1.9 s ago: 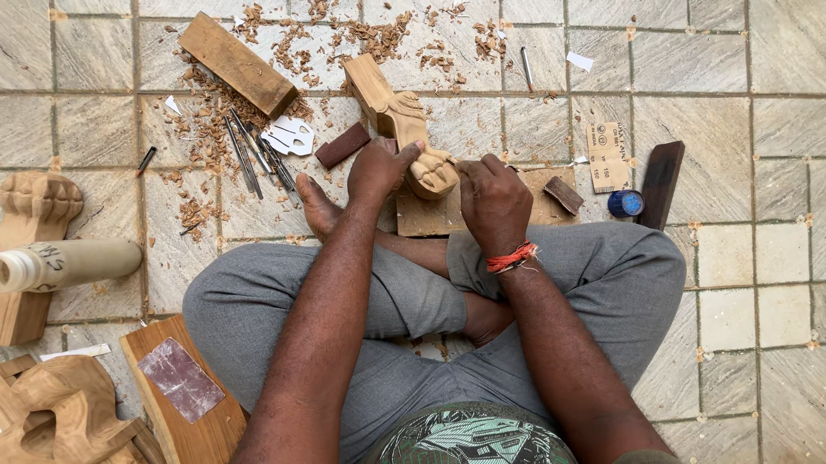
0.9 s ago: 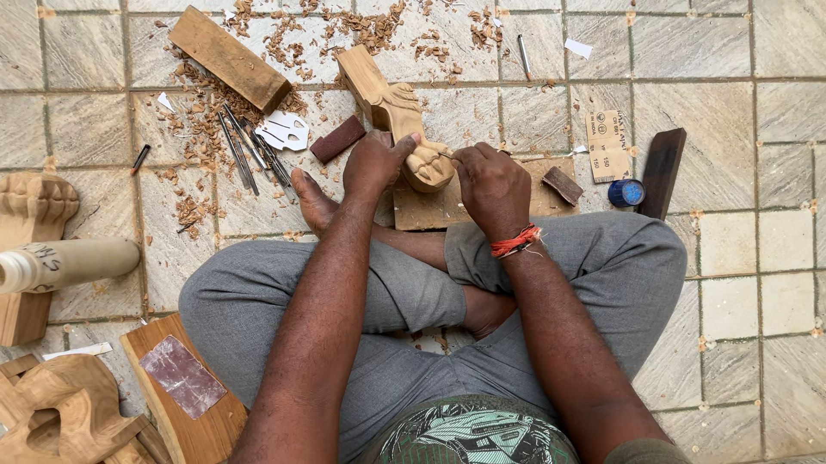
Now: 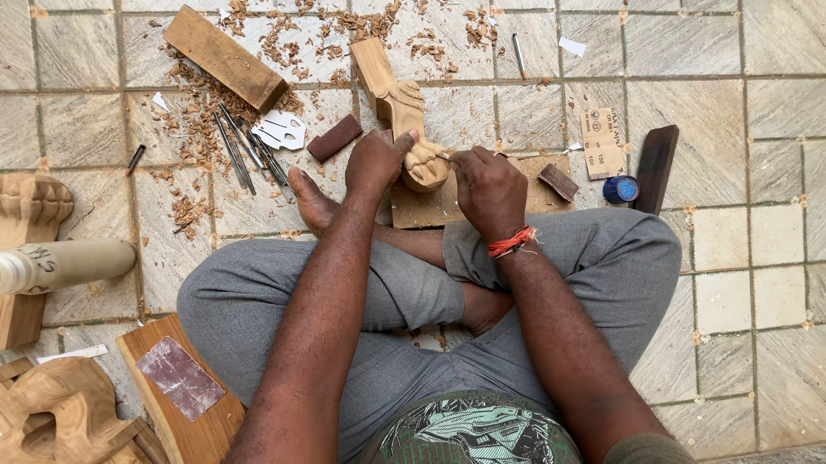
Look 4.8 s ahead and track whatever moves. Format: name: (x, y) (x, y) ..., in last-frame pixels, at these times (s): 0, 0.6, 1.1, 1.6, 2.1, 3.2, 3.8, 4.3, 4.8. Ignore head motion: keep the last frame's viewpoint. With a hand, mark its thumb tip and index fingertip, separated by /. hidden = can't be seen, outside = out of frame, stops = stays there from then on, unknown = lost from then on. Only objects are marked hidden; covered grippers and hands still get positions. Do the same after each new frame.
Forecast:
small thin metal carving tool: (443, 155) (443, 153) (447, 153) (446, 155) (447, 154) (457, 147) (450, 149) (487, 132) (435, 163)
right hand: (453, 165)/(454, 162) (453, 163)/(454, 160) (456, 162)/(458, 159) (457, 164)/(460, 157) (447, 165)/(453, 163) (465, 155)/(463, 159) (458, 155)/(462, 155) (498, 143)/(495, 135) (439, 171)/(443, 164)

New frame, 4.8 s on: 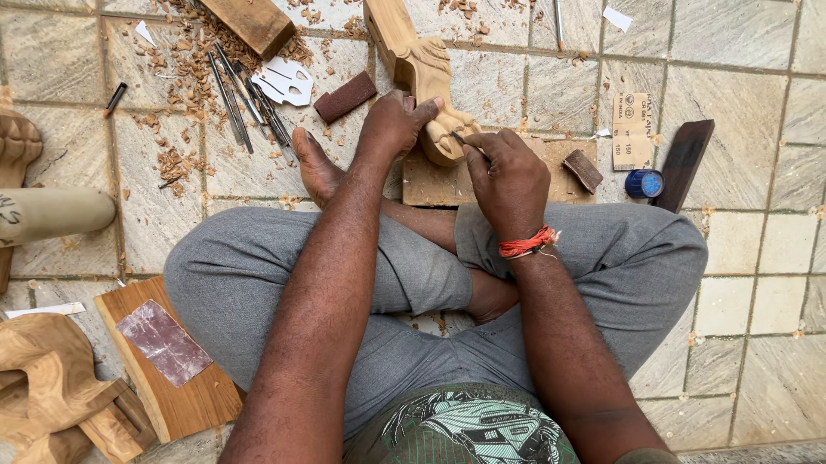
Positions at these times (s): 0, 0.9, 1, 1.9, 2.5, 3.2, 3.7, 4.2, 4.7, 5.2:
small thin metal carving tool: (461, 139) (459, 142) (458, 143) (457, 121) (465, 132) (457, 130) (461, 141) (459, 132) (449, 125) (454, 121)
right hand: (464, 148)/(470, 141) (470, 153)/(479, 168) (469, 150)/(479, 166) (467, 129)/(483, 133) (474, 139)/(476, 134) (462, 137)/(468, 133) (476, 139)/(477, 136) (471, 138)/(474, 137) (467, 113)/(472, 115) (462, 101)/(468, 113)

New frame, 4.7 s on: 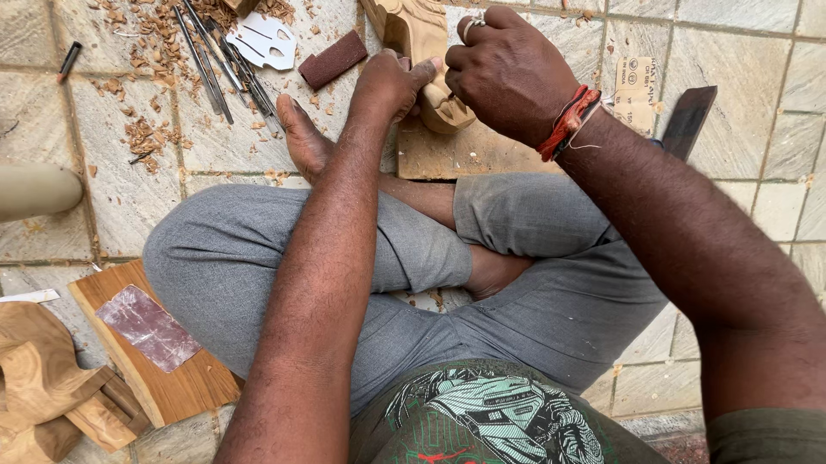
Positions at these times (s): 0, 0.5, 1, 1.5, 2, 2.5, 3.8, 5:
carved wooden lion-paw furniture leg: (421, 31) (422, 28) (416, 30) (421, 30) (422, 31) (420, 32) (424, 53) (423, 35)
small thin metal carving tool: (450, 95) (456, 91) (453, 91) (458, 95) (454, 96) (504, 93) (556, 74) (556, 74)
small folded sandpaper piece: (524, 119) (524, 119) (524, 119) (524, 119) (524, 119) (524, 119) (506, 107) (487, 121)
left hand: (438, 63)/(407, 78) (435, 61)/(408, 82) (431, 65)/(409, 84) (439, 59)/(412, 76) (437, 59)/(408, 74) (436, 60)/(399, 69) (500, 102)/(499, 87) (454, 42)/(377, 45)
right hand: (470, 82)/(475, 83) (464, 68)/(471, 81) (452, 69)/(474, 79) (474, 68)/(483, 81) (467, 74)/(478, 92) (521, 96)/(518, 94) (504, 125)/(509, 113) (483, 117)/(487, 119)

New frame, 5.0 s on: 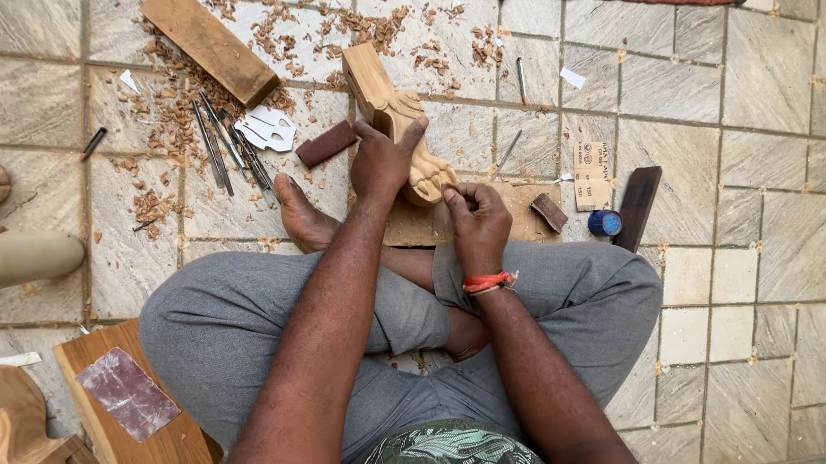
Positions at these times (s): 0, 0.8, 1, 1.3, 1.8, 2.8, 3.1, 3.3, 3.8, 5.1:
small folded sandpaper piece: (450, 188) (446, 173) (448, 188) (449, 191) (448, 180) (452, 181) (452, 172) (453, 174) (452, 190) (440, 192)
right hand: (448, 185)/(451, 187) (445, 187)/(451, 186) (444, 184)/(452, 184) (446, 185)/(452, 185) (446, 189)/(452, 188) (449, 182)/(459, 184) (450, 179)/(457, 182) (447, 181)/(459, 187) (447, 186)/(461, 194) (432, 196)/(442, 200)

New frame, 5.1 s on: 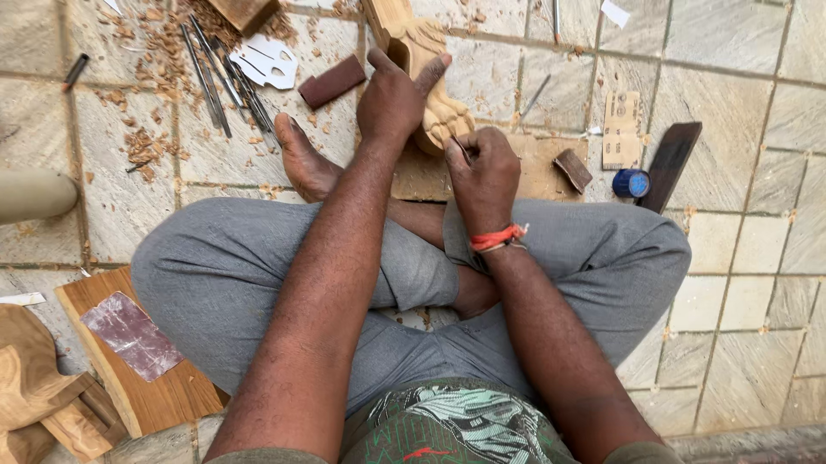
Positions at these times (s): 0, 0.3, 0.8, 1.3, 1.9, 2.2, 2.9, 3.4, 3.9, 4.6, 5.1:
small folded sandpaper piece: (457, 140) (458, 133) (461, 137) (454, 124) (456, 121) (467, 129) (466, 120) (457, 138) (466, 122) (464, 133) (462, 106)
right hand: (448, 146)/(459, 150) (449, 138)/(461, 144) (453, 135)/(464, 142) (452, 140)/(466, 142) (452, 137)/(474, 146) (453, 133)/(476, 141) (457, 131)/(479, 138) (453, 154)/(461, 137) (460, 137)/(465, 135) (464, 135)/(467, 133) (465, 130)/(467, 129)

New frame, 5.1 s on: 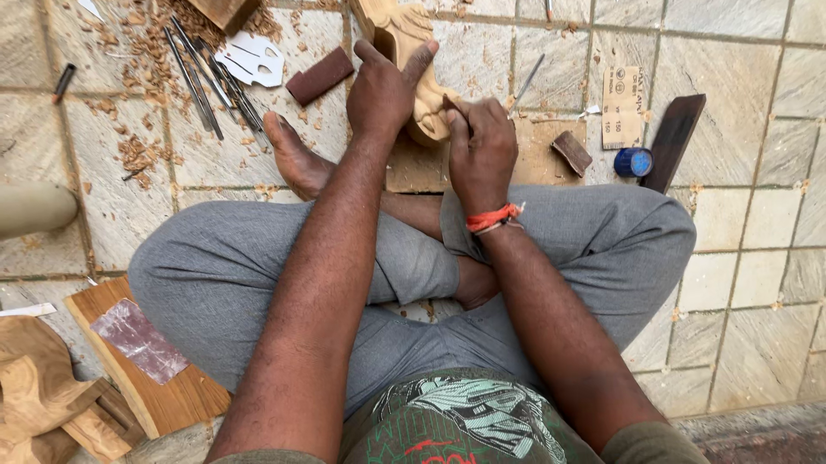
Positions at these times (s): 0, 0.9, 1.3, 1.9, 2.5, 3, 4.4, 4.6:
carved wooden lion-paw furniture leg: (405, 40) (398, 75) (415, 85) (415, 85) (415, 85) (390, 92) (400, 58) (395, 52)
small folded sandpaper piece: (452, 104) (508, 122) (487, 143) (447, 170) (472, 151) (465, 154) (439, 137) (427, 127)
left hand: (435, 63)/(365, 59) (419, 74)/(352, 79) (465, 136)/(452, 110) (438, 154)/(433, 148) (468, 149)/(467, 137) (397, 85)/(351, 91) (436, 60)/(352, 57) (435, 60)/(359, 60)
right hand: (456, 128)/(459, 127) (519, 121)/(517, 110) (503, 145)/(499, 139) (452, 202)/(463, 180) (493, 160)/(482, 146) (467, 159)/(471, 150) (431, 141)/(446, 138) (433, 139)/(447, 138)

